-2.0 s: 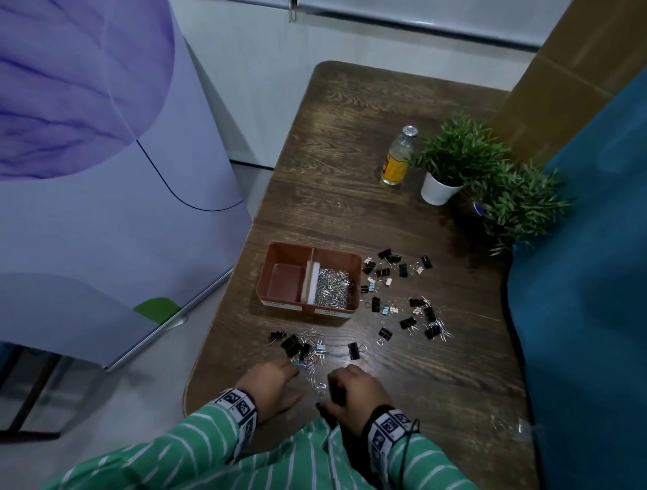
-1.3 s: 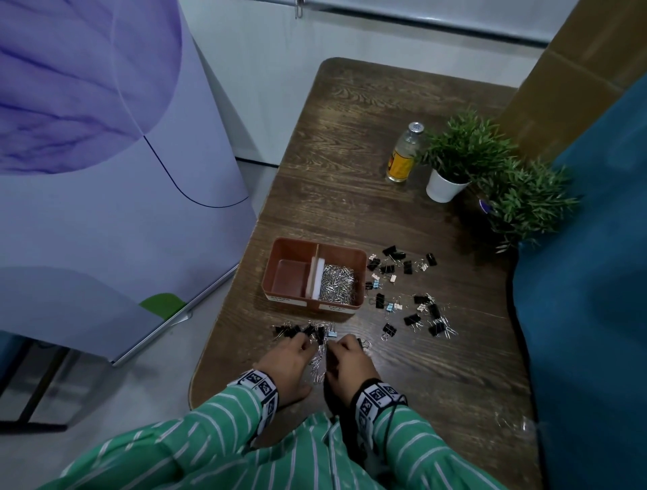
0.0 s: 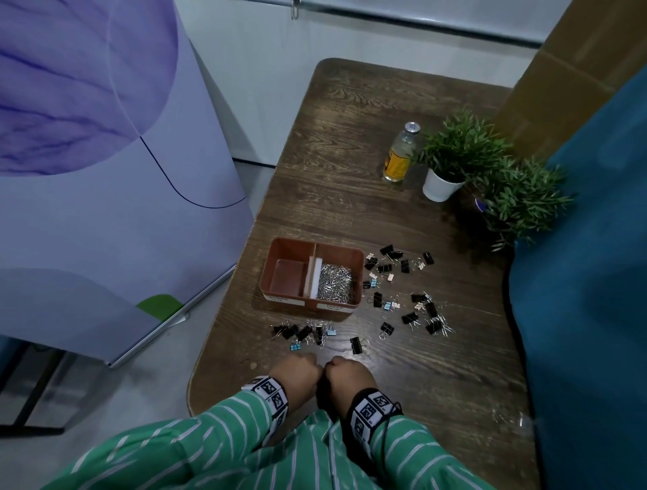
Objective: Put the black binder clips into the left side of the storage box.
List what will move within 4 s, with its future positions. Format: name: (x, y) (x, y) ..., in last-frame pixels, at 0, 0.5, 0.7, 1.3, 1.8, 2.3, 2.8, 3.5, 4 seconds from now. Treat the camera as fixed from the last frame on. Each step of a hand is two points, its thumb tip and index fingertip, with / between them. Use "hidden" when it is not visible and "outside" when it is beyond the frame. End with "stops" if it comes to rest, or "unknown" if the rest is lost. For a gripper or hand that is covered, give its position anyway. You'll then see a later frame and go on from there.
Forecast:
bunch of silver paper clips: (315, 368) (318, 355) (329, 302) (346, 283) hidden hidden hidden hidden hidden
left hand: (312, 378)/(309, 374) (321, 361)/(312, 364) (326, 309)/(321, 314) (340, 292)/(335, 298) (313, 388)/(317, 368) (323, 381)/(316, 372) (316, 372)/(310, 372) (300, 374)/(302, 372) (301, 370)/(298, 372)
right hand: (326, 391)/(331, 376) (347, 361)/(343, 363) (363, 361)/(362, 357) (366, 324)/(366, 323) (350, 316)/(351, 313) (336, 386)/(340, 385) (330, 385)/(339, 385) (336, 376)/(337, 379) (325, 386)/(328, 382)

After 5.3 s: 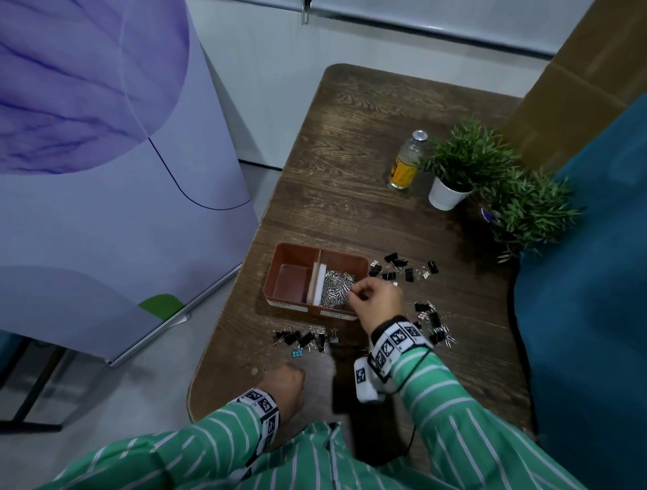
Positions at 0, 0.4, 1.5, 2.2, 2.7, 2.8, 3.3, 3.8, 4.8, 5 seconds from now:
light blue binder clip: (334, 339) (334, 339) (334, 339) (334, 339) (333, 338) (337, 338) (354, 334) (370, 331) stops
black binder clip: (320, 343) (320, 343) hidden (338, 354) (407, 332) stops
bunch of silver paper clips: hidden hidden hidden (324, 333) (316, 340) (316, 340) (316, 340) (316, 340) (316, 340) (306, 349)
left hand: (296, 388)/(293, 388) (289, 355)/(290, 359) (316, 352)/(327, 337) (314, 356)/(332, 345) (303, 359)/(310, 339) (307, 359)/(313, 341) (291, 361)/(300, 347) (285, 359)/(288, 350) (285, 371)/(278, 367) (299, 364)/(289, 363)
right hand: (350, 296)/(352, 296) (333, 347)/(331, 345) (360, 304)/(359, 309) (333, 362)/(335, 352) (346, 344)/(341, 326) (330, 349)/(321, 332) (351, 340)/(350, 322) (320, 346)/(304, 321) (330, 356)/(317, 327) (326, 360)/(319, 345)

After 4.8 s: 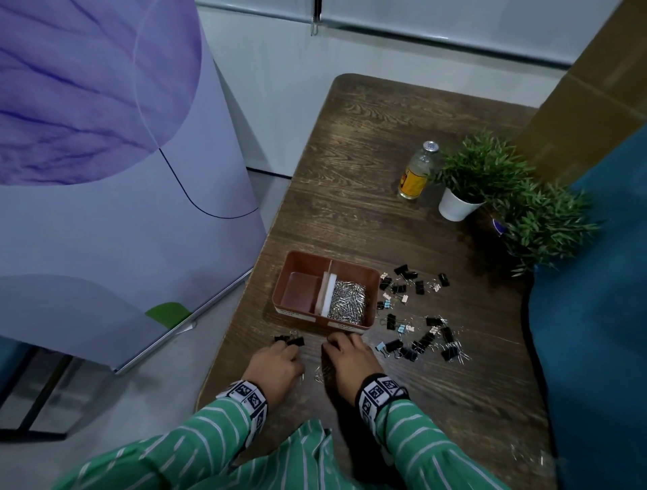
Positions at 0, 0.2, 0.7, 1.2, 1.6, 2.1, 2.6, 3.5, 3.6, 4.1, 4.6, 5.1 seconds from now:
bunch of silver paper clips: (318, 374) (318, 370) (321, 374) (315, 379) (320, 385) (327, 393) (331, 396) (337, 399) (354, 380) (365, 311) hidden hidden
left hand: (293, 387)/(286, 383) (308, 380)/(298, 379) (284, 376)/(292, 346) (283, 367)/(283, 357) (303, 396)/(302, 378) (311, 389)/(317, 388) (312, 394)/(323, 376) (318, 389)/(315, 384) (318, 388)/(315, 381) (306, 396)/(316, 376) (319, 396)/(325, 381) (326, 403)/(334, 388)
right hand: (339, 371)/(326, 341) (335, 376)/(328, 359) (322, 382)/(325, 365) (314, 387)/(313, 357) (315, 385)/(313, 376) (326, 398)/(324, 377) (323, 403)/(339, 388) (346, 396)/(346, 400) (356, 385)/(356, 385) (369, 304)/(370, 303) (340, 412)/(347, 413) (349, 417)/(352, 421)

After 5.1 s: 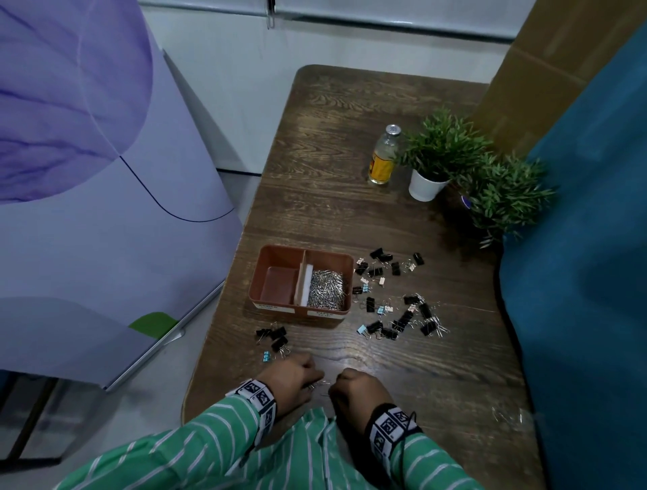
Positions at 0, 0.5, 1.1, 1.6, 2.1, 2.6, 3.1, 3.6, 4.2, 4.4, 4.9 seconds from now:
black binder clip: (278, 332) (278, 332) (278, 332) (278, 332) (278, 332) (278, 332) (290, 328) (323, 337) hidden hidden hidden
left hand: (312, 390)/(319, 375) (316, 382)/(311, 379) (309, 396)/(305, 388) (283, 361)/(282, 366) (319, 276)/(319, 271) (273, 299)/(274, 302) (287, 361)/(277, 315) (326, 354)/(321, 331) (394, 364)/(405, 334) (385, 352)/(391, 316) (396, 339)/(403, 325)
right hand: (335, 400)/(339, 404) (329, 395)/(332, 383) (329, 391)/(334, 393) (361, 380)/(360, 382) (343, 282)/(341, 284) (371, 346)/(370, 342) (382, 390)/(375, 386) (395, 373)/(390, 362) (437, 340)/(448, 326) (429, 331)/(437, 319) (431, 323)/(441, 301)

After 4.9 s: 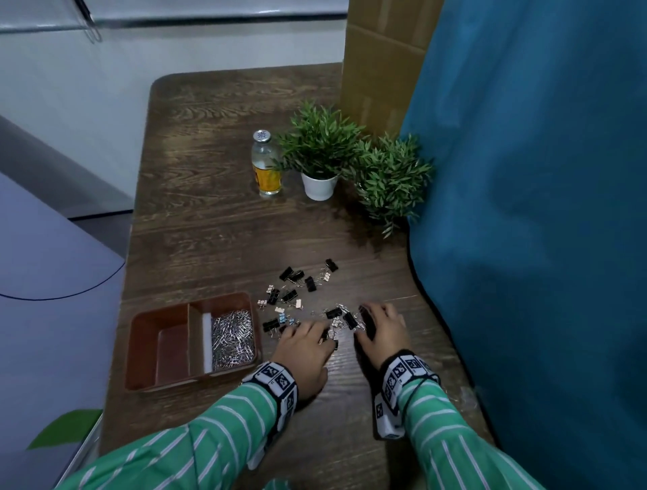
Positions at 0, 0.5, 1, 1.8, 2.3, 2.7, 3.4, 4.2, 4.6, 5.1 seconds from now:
left hand: (324, 369)/(329, 347) (311, 349)/(308, 323) (317, 332)/(320, 305) (288, 319)/(302, 293) (320, 378)/(327, 346) (304, 396)/(301, 349) (292, 401)/(300, 353) (308, 394)/(306, 343) (315, 426)/(325, 377) (286, 419)/(299, 368)
right hand: (358, 332)/(362, 305) (341, 298)/(344, 301) (344, 311)/(337, 298) (327, 340)/(321, 307) (332, 334)/(335, 300) (312, 345)/(303, 313) (338, 338)/(333, 334) (360, 405)/(375, 360) (344, 393)/(364, 350) (317, 400)/(307, 367)

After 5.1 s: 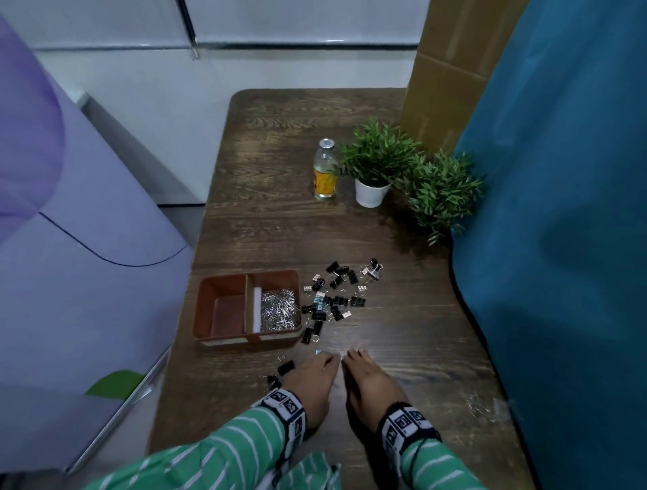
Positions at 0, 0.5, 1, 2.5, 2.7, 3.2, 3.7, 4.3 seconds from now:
light blue binder clip: (318, 353) (326, 357) (334, 361) (319, 340) (319, 340) (319, 340) (319, 340) hidden
bunch of silver paper clips: (359, 359) (350, 367) (345, 372) (345, 383) (343, 387) (341, 389) (341, 391) (304, 343)
left hand: (322, 394)/(337, 351) (328, 390)/(346, 370) (315, 381)/(332, 356) (339, 390)/(347, 370) (336, 387)/(339, 378) (335, 391)/(333, 384) (341, 388)/(334, 380) (303, 343)/(300, 341)
right hand: (352, 382)/(345, 351) (359, 378)/(355, 373) (340, 385)/(354, 347) (355, 390)/(347, 371) (354, 388)/(350, 389) (344, 394)/(347, 391) (345, 391)/(346, 393) (313, 351)/(312, 354)

